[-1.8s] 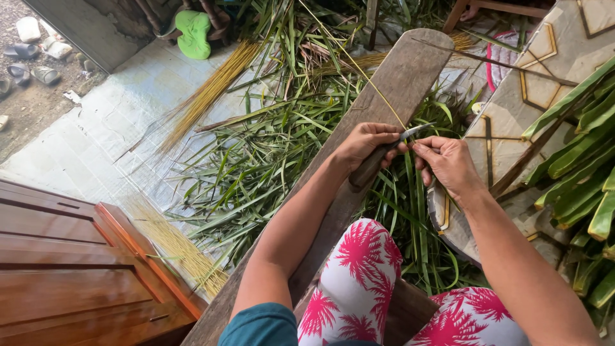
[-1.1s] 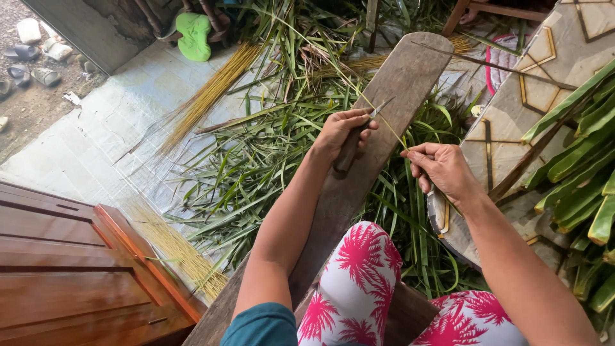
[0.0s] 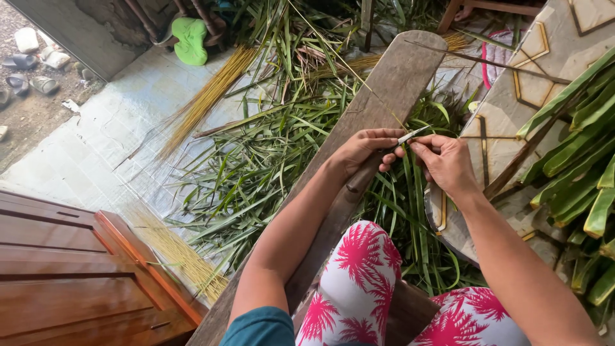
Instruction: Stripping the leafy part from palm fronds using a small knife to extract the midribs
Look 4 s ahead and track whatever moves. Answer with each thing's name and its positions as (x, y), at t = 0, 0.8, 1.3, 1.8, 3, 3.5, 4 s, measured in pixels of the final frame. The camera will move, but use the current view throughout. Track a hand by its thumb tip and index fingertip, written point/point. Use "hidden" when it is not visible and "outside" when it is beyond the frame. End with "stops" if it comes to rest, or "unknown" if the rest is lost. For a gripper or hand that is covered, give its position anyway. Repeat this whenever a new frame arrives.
small wooden-handled knife: (381, 155) (372, 143) (343, 130) (373, 145) (328, 125) (366, 138) (385, 151)
thin palm leaf midrib: (352, 71) (345, 73) (334, 80) (346, 65) (384, 58) (366, 44) (347, 56)
left hand: (396, 141)/(404, 132) (382, 128)/(388, 120) (353, 111)/(357, 103) (384, 133)/(393, 122) (327, 105)/(324, 98) (376, 122)/(381, 107) (396, 134)/(406, 125)
right hand: (413, 144)/(412, 139) (410, 145)/(407, 141) (404, 150)/(401, 147) (412, 142)/(409, 142) (423, 134)/(417, 134) (432, 136)/(426, 134) (412, 139)/(409, 138)

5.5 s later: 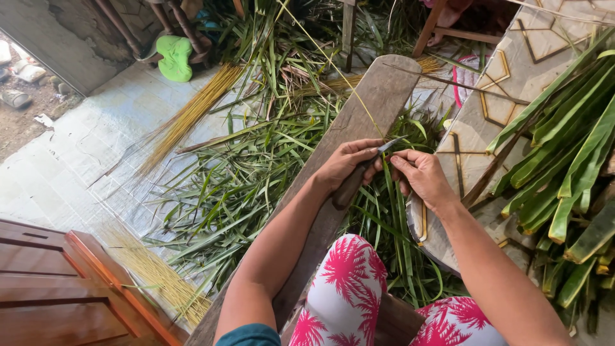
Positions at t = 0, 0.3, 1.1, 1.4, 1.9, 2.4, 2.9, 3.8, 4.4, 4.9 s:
small wooden-handled knife: (364, 165) (362, 164) (366, 168) (367, 170) (367, 171) (365, 168) (359, 161) (349, 164) (367, 171) (363, 165)
thin palm leaf midrib: (343, 77) (345, 76) (338, 76) (337, 79) (333, 80) (330, 82) (325, 79) (348, 72) (355, 81) (344, 83)
left hand: (375, 151)/(384, 142) (373, 147)/(382, 138) (378, 153)/(387, 145) (380, 156)/(388, 149) (381, 155)/(388, 149) (379, 152)/(384, 146) (369, 144)/(375, 138) (361, 143)/(368, 134) (382, 156)/(389, 149) (376, 152)/(382, 148)

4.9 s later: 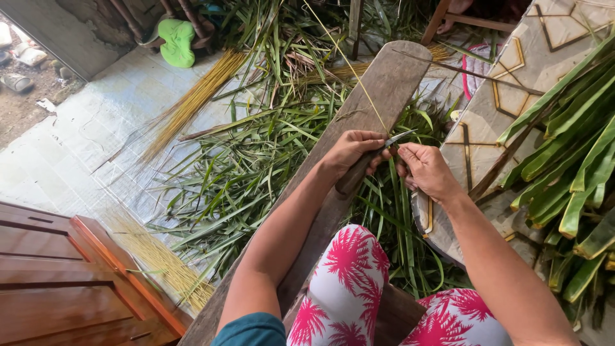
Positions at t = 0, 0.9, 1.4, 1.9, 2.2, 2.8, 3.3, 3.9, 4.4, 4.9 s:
small wooden-handled knife: (369, 156) (362, 157) (361, 155) (337, 142) (365, 159) (343, 145) (362, 156) (355, 146) (338, 140) (366, 159)
thin palm leaf midrib: (353, 69) (349, 69) (342, 68) (324, 70) (327, 71) (313, 70) (314, 70) (314, 77) (310, 82) (348, 67)
left hand: (384, 142)/(389, 138) (376, 144)/(383, 135) (377, 139)/(382, 133) (345, 117)/(347, 109) (380, 144)/(387, 137) (352, 122)/(356, 115) (376, 141)/(382, 132) (367, 129)/(371, 125) (345, 117)/(347, 114) (382, 145)/(389, 137)

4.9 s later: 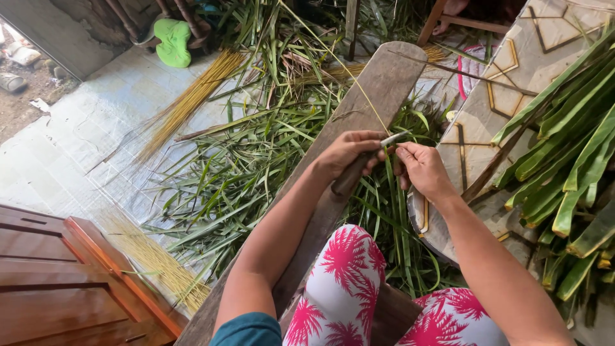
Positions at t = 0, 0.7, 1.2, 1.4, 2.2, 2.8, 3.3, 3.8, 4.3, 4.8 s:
small wooden-handled knife: (363, 159) (324, 133) (365, 160) (357, 150) (311, 127) (331, 138) (322, 134) (326, 134) (283, 137) hidden
thin palm leaf midrib: (345, 67) (305, 81) (318, 81) (317, 80) (329, 78) (329, 74) (345, 80) (318, 89) (367, 61) (366, 61)
left hand: (379, 145)/(386, 136) (322, 111)/(323, 102) (378, 142)/(382, 135) (369, 133)/(373, 128) (310, 105)/(311, 98) (339, 117)/(345, 105) (320, 110)/(326, 104) (326, 117)/(325, 104) (293, 115)/(276, 109) (289, 136)/(289, 123)
right hand: (398, 149)/(388, 146) (392, 157)/(382, 161) (394, 153)/(389, 149) (396, 152)/(389, 150) (397, 153)/(387, 154) (393, 157)/(384, 159) (400, 148)/(391, 149) (392, 158)/(388, 153) (412, 138)/(403, 137) (408, 139)/(398, 138)

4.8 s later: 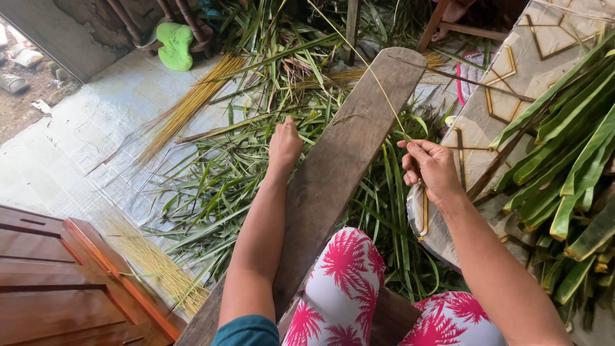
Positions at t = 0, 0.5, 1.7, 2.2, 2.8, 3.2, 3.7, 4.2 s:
small wooden-handled knife: hidden hidden (274, 167) (317, 166) (392, 164) (383, 158) (370, 147) (362, 140)
thin palm leaf midrib: (367, 65) (344, 123) (496, 67) (528, 162) (514, 183) (510, 184) (500, 179) (497, 185)
left hand: (291, 139)/(291, 126) (348, 128)/(355, 121) (282, 142)/(284, 147) (366, 126)/(368, 109) (402, 142)/(413, 138) (390, 135)/(395, 133) (372, 123)/(375, 121) (366, 120)/(373, 114)
right hand: (408, 142)/(399, 141) (394, 158)/(386, 158) (459, 122)/(458, 115) (442, 126)/(451, 120) (410, 142)/(418, 134) (406, 149)/(413, 138) (395, 165)/(396, 177) (414, 144)/(414, 141)

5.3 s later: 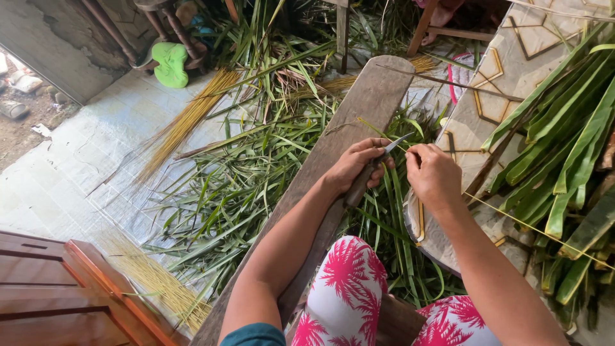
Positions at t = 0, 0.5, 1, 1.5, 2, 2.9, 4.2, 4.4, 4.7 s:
small wooden-handled knife: (373, 165) (375, 168) (381, 169) (378, 163) (375, 161) (347, 146) (367, 164) (366, 163) (351, 153)
thin palm leaf midrib: (485, 204) (485, 205) (484, 205) (485, 207) (486, 211) (484, 208) (492, 219) (494, 219) (489, 217)
left hand: (383, 150)/(390, 143) (387, 153)/(392, 145) (390, 152)/(395, 145) (385, 148)/(384, 135) (384, 149)/(360, 117) (356, 128)/(357, 119) (381, 151)/(362, 123) (377, 148)/(361, 123) (361, 135)/(358, 123)

